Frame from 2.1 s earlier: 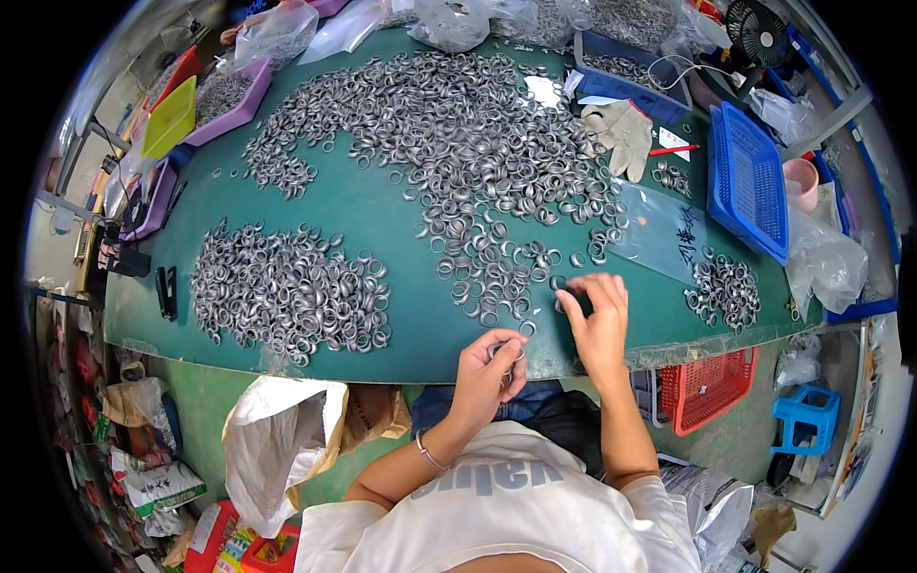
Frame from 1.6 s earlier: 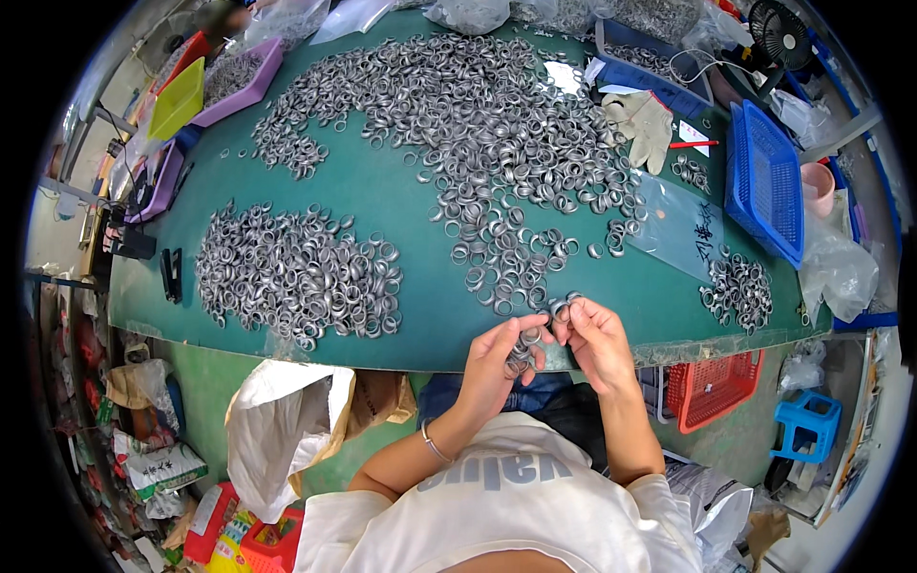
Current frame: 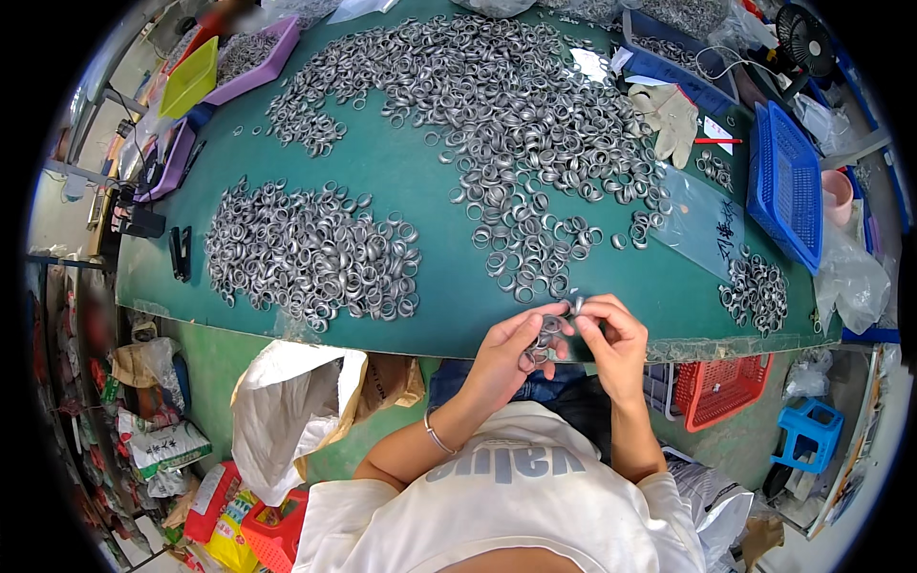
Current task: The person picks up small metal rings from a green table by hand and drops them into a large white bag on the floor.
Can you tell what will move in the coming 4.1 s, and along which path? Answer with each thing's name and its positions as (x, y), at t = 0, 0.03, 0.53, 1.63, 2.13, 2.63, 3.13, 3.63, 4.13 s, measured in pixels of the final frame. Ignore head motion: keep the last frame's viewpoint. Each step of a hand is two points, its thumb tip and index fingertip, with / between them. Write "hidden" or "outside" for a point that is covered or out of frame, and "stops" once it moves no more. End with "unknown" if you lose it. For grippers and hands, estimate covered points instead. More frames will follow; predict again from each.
handful of metal rings: (543, 342) (543, 343) (543, 348) (523, 344) (511, 348) (502, 357) (500, 359) (497, 340) (487, 335)
left hand: (532, 311)/(563, 307) (534, 312)/(564, 309) (547, 321)/(567, 312) (543, 334)/(556, 325) (529, 330)/(542, 333) (503, 327)/(521, 328) (509, 333)/(526, 335) (513, 332)/(532, 320) (506, 337)/(513, 311)
right hand: (575, 322)/(572, 314) (571, 326)/(569, 317) (578, 320)/(568, 318) (554, 338)/(553, 332) (542, 345)/(545, 338) (539, 308)/(541, 266) (562, 279)/(566, 275) (525, 339)/(524, 332) (548, 297)/(553, 276)

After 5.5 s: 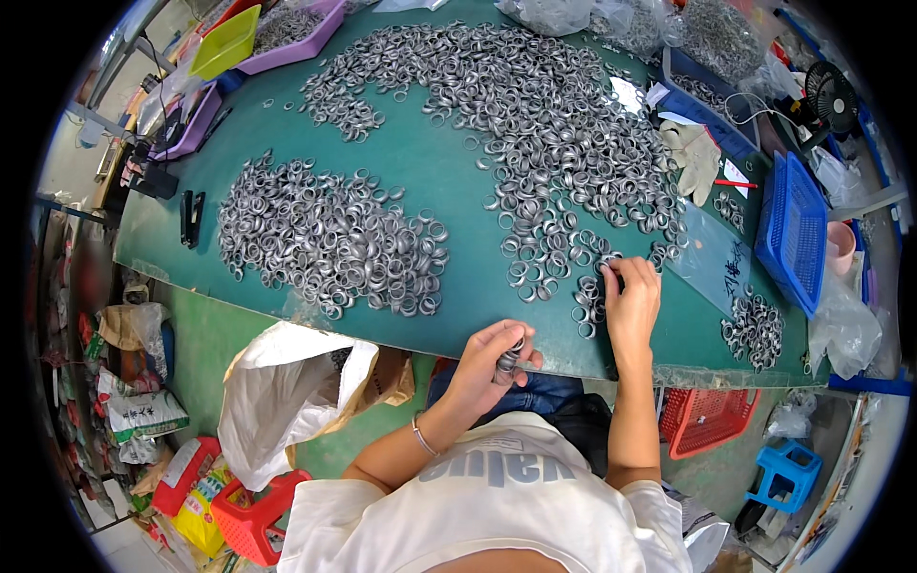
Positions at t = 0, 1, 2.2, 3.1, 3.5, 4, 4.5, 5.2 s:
handful of metal rings: (510, 357) (517, 343) (547, 345) hidden hidden hidden hidden hidden
left hand: (519, 327)/(532, 327) (525, 317)/(539, 316) (563, 351)/(572, 329) (355, 216)/(353, 204) (361, 213)/(358, 200) (366, 206)/(364, 195) (359, 256)/(352, 233) (372, 417)/(376, 409)
right hand: (606, 271)/(613, 270) (593, 277)/(606, 261) (572, 357)/(570, 347) (520, 313)/(513, 284) (568, 286)/(571, 259) (529, 245)/(513, 226) (541, 234)/(533, 215) (405, 229)/(411, 210)

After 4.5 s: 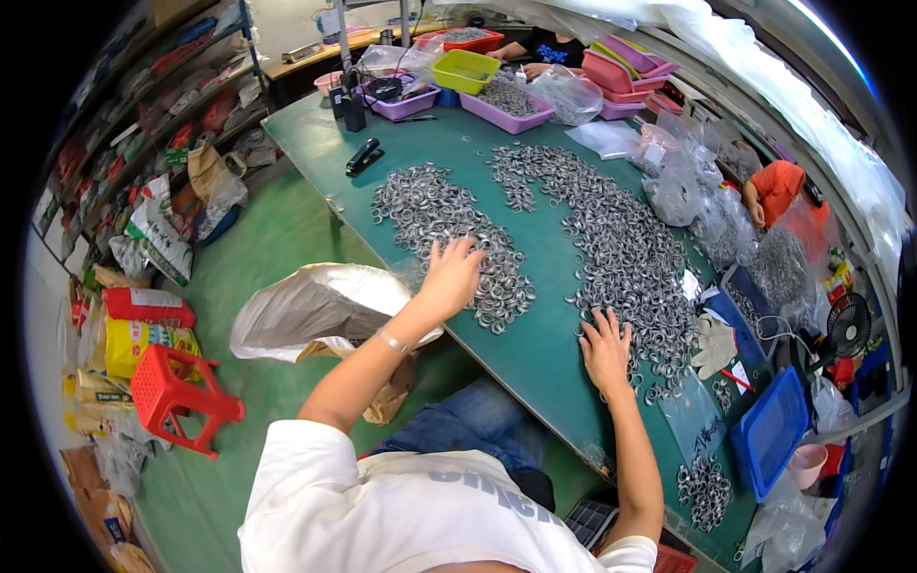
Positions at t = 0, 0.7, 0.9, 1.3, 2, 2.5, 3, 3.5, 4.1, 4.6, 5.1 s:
large white woven bag: (324, 311) (328, 313) (330, 317) (336, 316) (340, 318) (342, 316) (342, 316) (342, 316) (342, 316) (342, 316) (336, 324)
few metal rings: hidden hidden hidden hidden (525, 269) (462, 332) (470, 341) (467, 343) hidden hidden hidden
left hand: (474, 271)/(480, 255) (384, 381)/(392, 378) (382, 389)/(395, 382) (386, 406)/(400, 400) (393, 388)/(403, 381) (439, 347)/(438, 304) (454, 343)/(468, 324) (454, 337)/(463, 324) (463, 360)/(469, 336) (465, 359)/(470, 342) (396, 391)/(400, 379)
right hand: (584, 341)/(587, 325) (505, 280)/(516, 272) (510, 287)/(517, 283) (531, 269)/(529, 255) (526, 266)/(524, 263) (469, 326)/(454, 314) (481, 341)/(464, 322) (478, 342)/(459, 325) (505, 323)/(499, 317) (503, 322)/(499, 315) (387, 331)/(387, 311)

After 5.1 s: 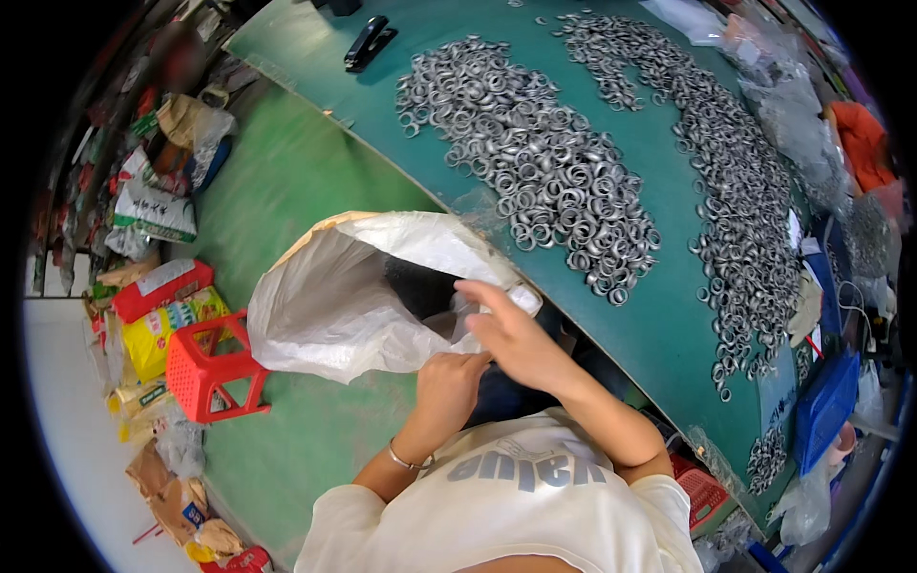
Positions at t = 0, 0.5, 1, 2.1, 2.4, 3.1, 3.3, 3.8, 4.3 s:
right hand: (467, 323)/(459, 284) (616, 264)/(625, 253) (660, 216)/(657, 211) (607, 180)/(614, 188) (660, 180)/(651, 174) (475, 310)/(480, 297) (458, 325)/(463, 312) (614, 208)/(621, 214) (625, 209)/(635, 214)

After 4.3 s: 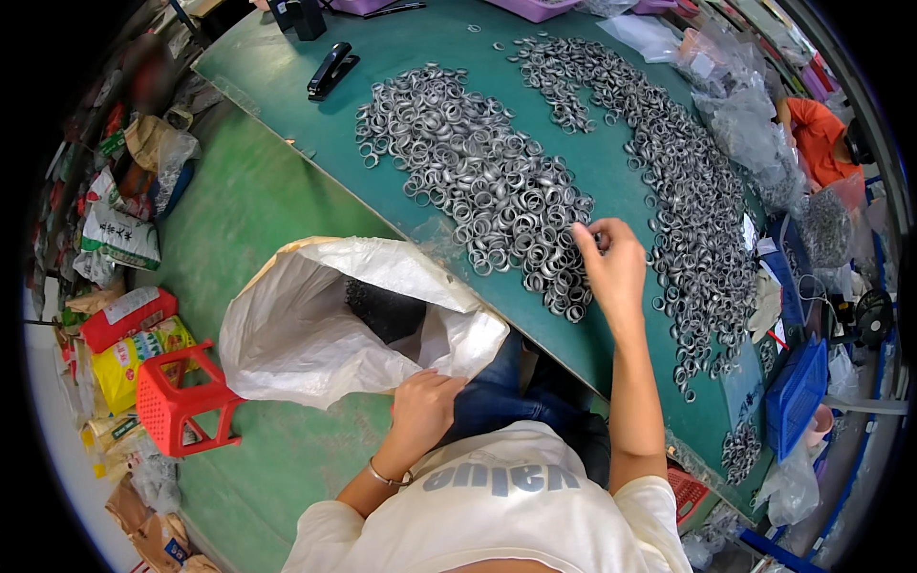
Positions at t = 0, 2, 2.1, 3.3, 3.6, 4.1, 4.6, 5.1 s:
left hand: (456, 390)/(464, 383) (491, 374)/(494, 354) (490, 376)/(494, 356) (486, 371)/(493, 360) (488, 376)/(495, 363) (482, 380)/(499, 367) stops
right hand: (580, 229)/(590, 233) (496, 302)/(499, 301) (474, 312)/(476, 307) (552, 237)/(562, 229) (490, 296)/(494, 290) (580, 256)/(577, 245) (598, 258)/(597, 258) (566, 266)/(566, 256)

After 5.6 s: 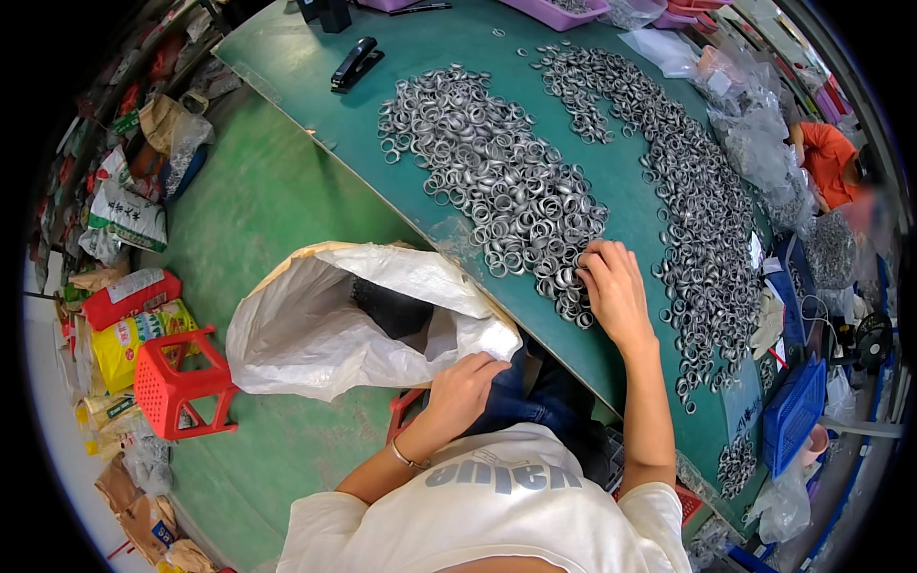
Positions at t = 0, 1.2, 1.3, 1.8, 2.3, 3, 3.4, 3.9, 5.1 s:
few metal rings: hidden hidden hidden (564, 277) (541, 299) hidden hidden hidden hidden
right hand: (582, 274)/(585, 263) (491, 319)/(492, 307) (555, 288)/(559, 281) (569, 278)/(572, 271) (542, 303)/(537, 297) (545, 285)/(550, 263) (550, 277)/(556, 268) (447, 318)/(441, 301) (580, 206)/(583, 188)

